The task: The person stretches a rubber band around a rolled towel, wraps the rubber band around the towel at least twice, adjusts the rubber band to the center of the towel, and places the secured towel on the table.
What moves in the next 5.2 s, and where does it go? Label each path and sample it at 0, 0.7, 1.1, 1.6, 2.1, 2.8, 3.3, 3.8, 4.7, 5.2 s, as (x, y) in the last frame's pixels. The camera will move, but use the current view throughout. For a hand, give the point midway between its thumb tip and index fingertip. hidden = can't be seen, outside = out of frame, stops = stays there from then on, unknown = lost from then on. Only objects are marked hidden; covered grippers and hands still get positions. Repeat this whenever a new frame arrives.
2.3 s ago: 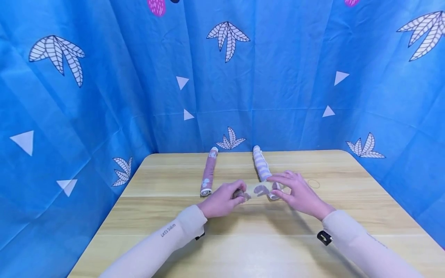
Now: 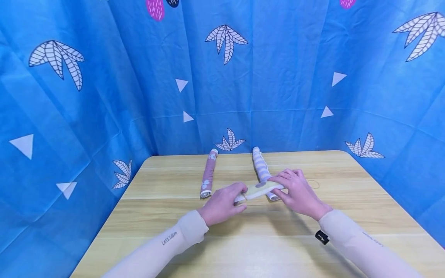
pale yellow patterned rolled towel: (246, 195) (247, 193) (247, 192) (245, 193) (244, 190) (245, 193) (241, 187) (233, 176) (228, 172) (228, 172)
thin yellow rubber band: (245, 197) hidden hidden (243, 194) (244, 191) (245, 194) (241, 188) (234, 174) hidden hidden
left hand: (244, 201) (244, 203) (243, 201) (244, 196) (243, 193) (241, 196) (238, 190) (231, 178) (227, 173) (228, 167)
right hand: (267, 187) (270, 187) (270, 187) (267, 187) (268, 184) (269, 183) (274, 170) (275, 175) (279, 181) (281, 185)

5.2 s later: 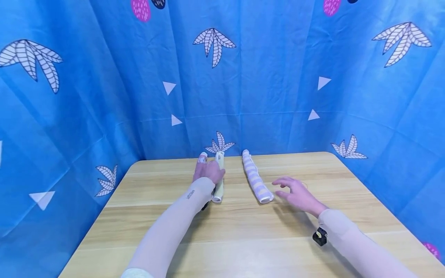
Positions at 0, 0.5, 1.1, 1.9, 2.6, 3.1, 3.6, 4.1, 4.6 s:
purple striped rolled towel: (254, 177) (254, 175) (256, 175) (254, 172) (247, 180) (237, 191) (229, 193) (230, 197) (235, 201)
left hand: (218, 172) (242, 168) (250, 168) (248, 166) (248, 172) (242, 182) (239, 178) (241, 186) (243, 195)
right hand: (272, 189) (274, 193) (278, 195) (281, 197) (283, 199) (284, 198) (284, 197) (290, 196) (297, 190)

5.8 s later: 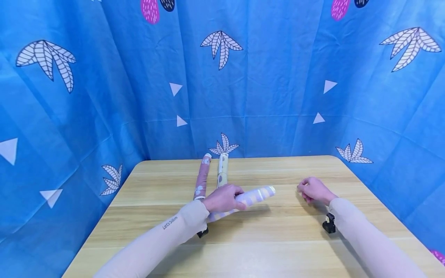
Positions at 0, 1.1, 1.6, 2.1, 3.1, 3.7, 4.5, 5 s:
purple striped rolled towel: (239, 203) (236, 203) (236, 203) (235, 203) (241, 211) (240, 202) (229, 201) (238, 206)
thin yellow rubber band: (300, 189) (282, 192) (279, 195) (274, 191) (263, 201) (254, 196) (246, 183) (257, 188)
left hand: (244, 203) (240, 203) (240, 204) (240, 203) (253, 207) (243, 202) (231, 189) (241, 194)
right hand: (296, 190) (277, 195) (271, 201) (266, 197) (251, 207) (253, 199) (257, 200) (255, 190)

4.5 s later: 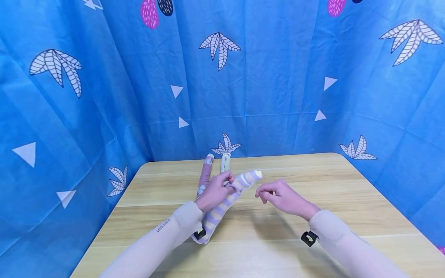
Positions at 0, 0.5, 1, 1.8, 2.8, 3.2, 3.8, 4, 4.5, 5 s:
purple striped rolled towel: (229, 198) (237, 204) (238, 206) (236, 211) (236, 216) (236, 213) (235, 208) (235, 208) (235, 206) (235, 210)
thin yellow rubber band: (245, 181) (257, 186) (266, 179) (255, 189) (250, 202) (250, 202) (251, 199) stops
left hand: (231, 188) (240, 191) (241, 192) (243, 201) (245, 207) (243, 202) (242, 195) (241, 195) (247, 197) (251, 204)
right hand: (256, 198) (255, 188) (263, 174) (247, 183) (247, 206) (249, 206) (252, 191) (255, 190) (253, 195) (253, 196)

